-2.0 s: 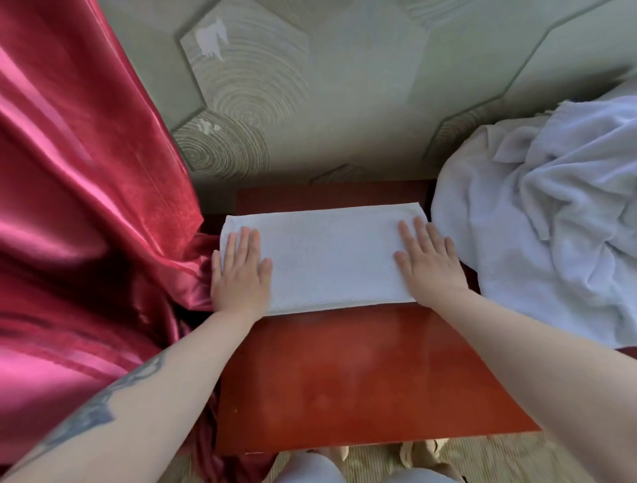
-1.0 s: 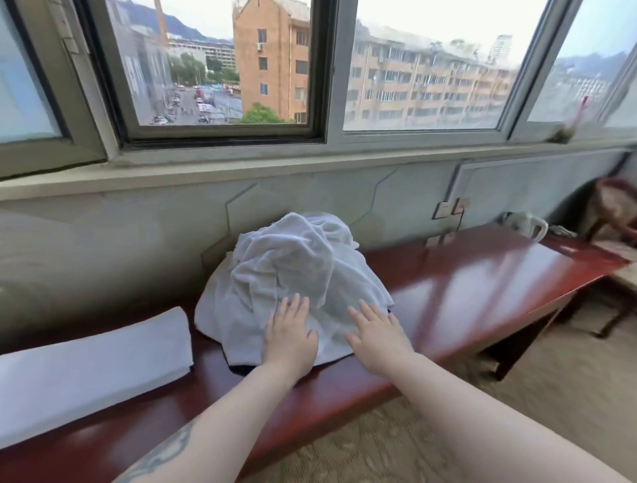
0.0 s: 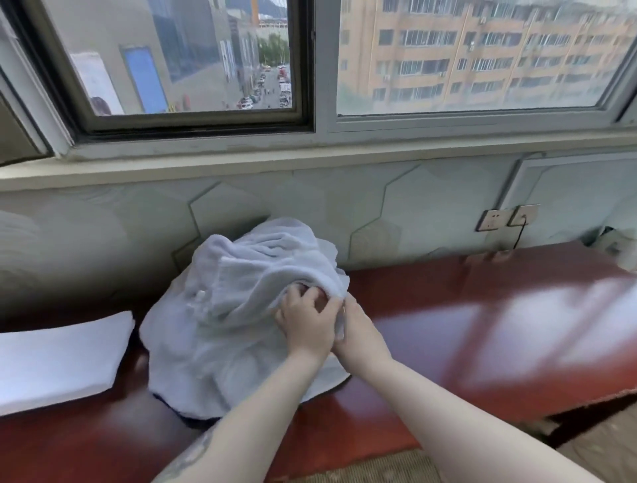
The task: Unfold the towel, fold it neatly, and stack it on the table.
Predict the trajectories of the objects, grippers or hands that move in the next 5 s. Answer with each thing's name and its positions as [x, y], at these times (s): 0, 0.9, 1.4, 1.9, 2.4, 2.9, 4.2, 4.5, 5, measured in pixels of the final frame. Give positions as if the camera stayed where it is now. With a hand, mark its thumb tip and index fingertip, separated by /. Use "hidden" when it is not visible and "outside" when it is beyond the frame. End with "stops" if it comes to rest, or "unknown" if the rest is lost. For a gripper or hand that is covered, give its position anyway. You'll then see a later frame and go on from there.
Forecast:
white towel with frayed edges: [279, 279] [441, 347] [470, 339] [523, 327] [533, 323] [593, 341] [507, 273] [493, 321] [491, 345]
left hand: [334, 294]/[329, 302] [454, 364]/[427, 351] [489, 294]/[489, 298] [569, 267]/[558, 250] [555, 283]/[552, 265] [633, 281]/[594, 240] [513, 257]/[514, 246] [496, 360]/[484, 352] [478, 339]/[449, 312]
right hand: [320, 323]/[328, 299] [497, 317]/[489, 304] [492, 329]/[486, 321] [584, 303]/[562, 274] [608, 260]/[605, 263] [610, 264]/[609, 259] [606, 243]/[591, 232] [573, 321]/[574, 322] [520, 355]/[498, 333]

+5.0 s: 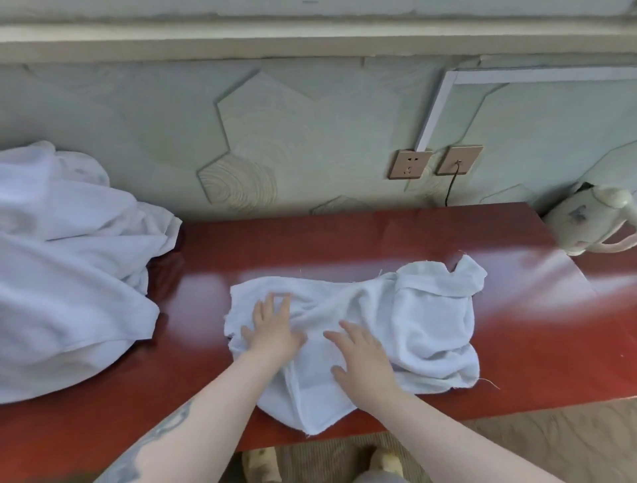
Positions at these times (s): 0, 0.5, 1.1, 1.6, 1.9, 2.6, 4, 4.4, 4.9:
white towel with frayed edges: [353, 327] [328, 322] [313, 326] [284, 324] [306, 317] [337, 306] [372, 315] stops
left hand: [305, 332]/[287, 291] [255, 318]/[243, 262] [248, 337]/[286, 299] [423, 288]/[435, 266] [476, 272]/[458, 282] [428, 208]/[423, 197] [381, 323]/[362, 295] [305, 352]/[290, 318] [225, 389]/[205, 350]
right hand: [336, 363]/[326, 329] [291, 367]/[306, 314] [325, 355]/[337, 308] [473, 304]/[464, 279] [491, 257]/[490, 267] [479, 256]/[475, 247] [451, 320]/[445, 289] [306, 349]/[299, 314] [239, 387]/[249, 345]

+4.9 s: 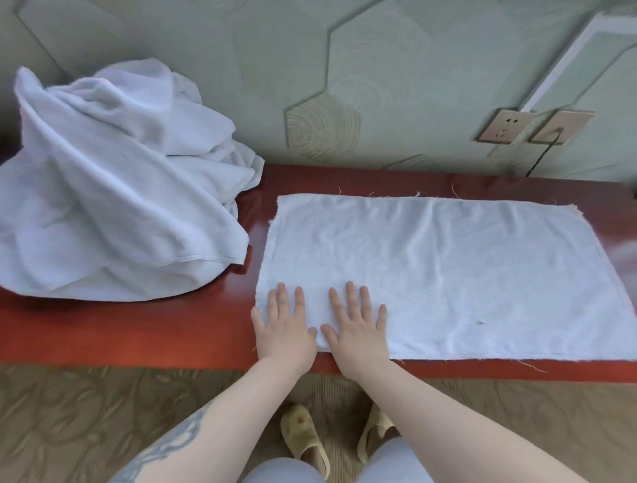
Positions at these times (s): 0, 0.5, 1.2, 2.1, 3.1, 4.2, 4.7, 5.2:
white towel with frayed edges: [438, 274] [438, 274] [438, 274] [475, 324] [405, 286] [363, 278] [358, 281] [360, 275]
left hand: [310, 320]/[293, 282] [380, 316]/[366, 277] [562, 310]/[560, 272] [605, 237]/[577, 232] [487, 182]/[490, 185] [290, 197]/[293, 201] [284, 209]/[287, 207] [329, 265]/[328, 229]
right hand: [326, 319]/[335, 283] [412, 332]/[433, 302] [583, 317]/[606, 294] outside [540, 282]/[562, 297] [281, 335]/[273, 329] [268, 353]/[261, 353] [324, 314]/[343, 298]

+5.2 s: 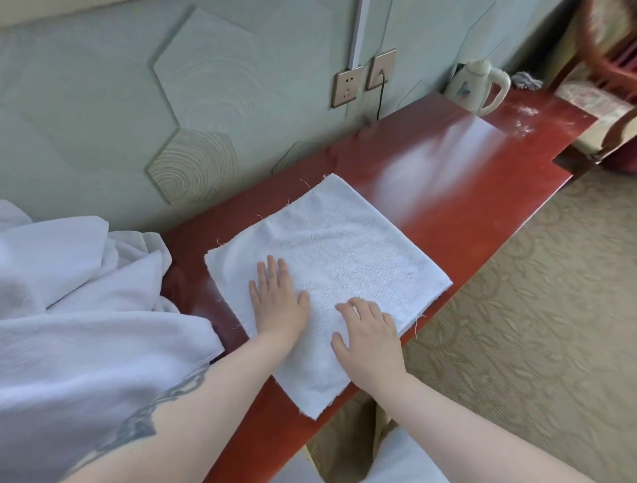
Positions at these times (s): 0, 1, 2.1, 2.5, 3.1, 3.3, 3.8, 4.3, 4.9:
white towel with frayed edges: [323, 279] [323, 279] [323, 279] [323, 279] [323, 279] [323, 279] [330, 278] [336, 287] [347, 284]
left hand: [301, 286]/[276, 256] [328, 289]/[299, 265] [269, 269]/[239, 260] [305, 313]/[273, 300] [315, 371]/[281, 351] [309, 388]/[271, 372] [317, 410]/[299, 433] [358, 390]/[360, 393] [339, 341]/[329, 345]
right hand: [335, 332]/[336, 306] [327, 220]/[315, 196] [351, 214]/[346, 189] [375, 250]/[365, 223] [405, 286]/[400, 255] [413, 292]/[414, 259] [436, 290]/[442, 290] [432, 320]/[423, 319] [439, 287]/[436, 283]

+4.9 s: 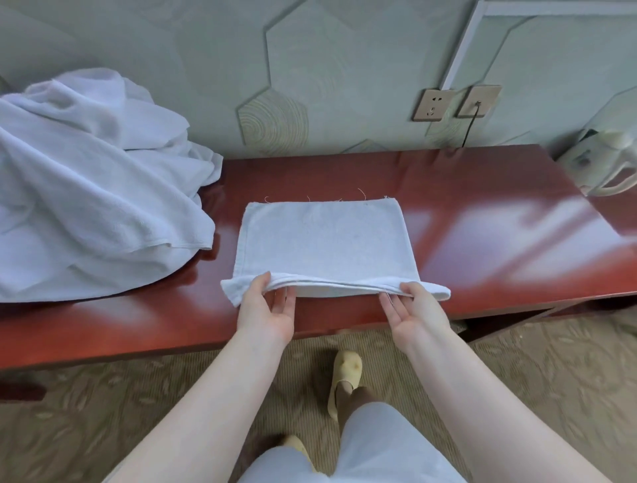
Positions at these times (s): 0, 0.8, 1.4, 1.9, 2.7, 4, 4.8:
white towel with frayed edges: [326, 254] [327, 237] [319, 244] [319, 244] [319, 244] [322, 319] [162, 405]
left hand: [277, 273]/[273, 276] [267, 187]/[271, 198] [319, 229]/[310, 214] [272, 232]/[260, 207] [296, 246]/[286, 221] [298, 344]/[300, 349] [33, 474]/[67, 456]
right hand: [393, 287]/[396, 286] [377, 191]/[380, 198] [326, 237]/[323, 222] [361, 230]/[370, 206] [331, 245]/[336, 219] [369, 335]/[367, 338] [208, 400]/[208, 380]

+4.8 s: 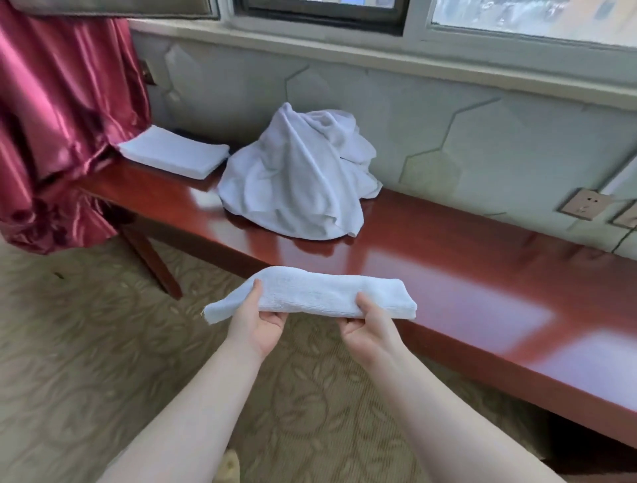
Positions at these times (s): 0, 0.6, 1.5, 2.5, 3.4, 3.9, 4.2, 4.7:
white towel with frayed edges: [314, 294] [168, 200] [169, 131] [177, 155] [183, 159] stops
left hand: [264, 278]/[274, 283] [109, 179]/[128, 184] [121, 113]/[135, 118] [134, 145]/[140, 148] [166, 143]/[172, 134] [168, 150]/[175, 140] [186, 167]/[195, 154] [246, 183]/[260, 178]
right hand: [352, 293]/[350, 288] [185, 193]/[187, 189] [178, 120]/[184, 123] [185, 161]/[191, 156] [195, 154]/[208, 145] [195, 160]/[208, 151] [183, 174]/[200, 165] [244, 203]/[261, 200]

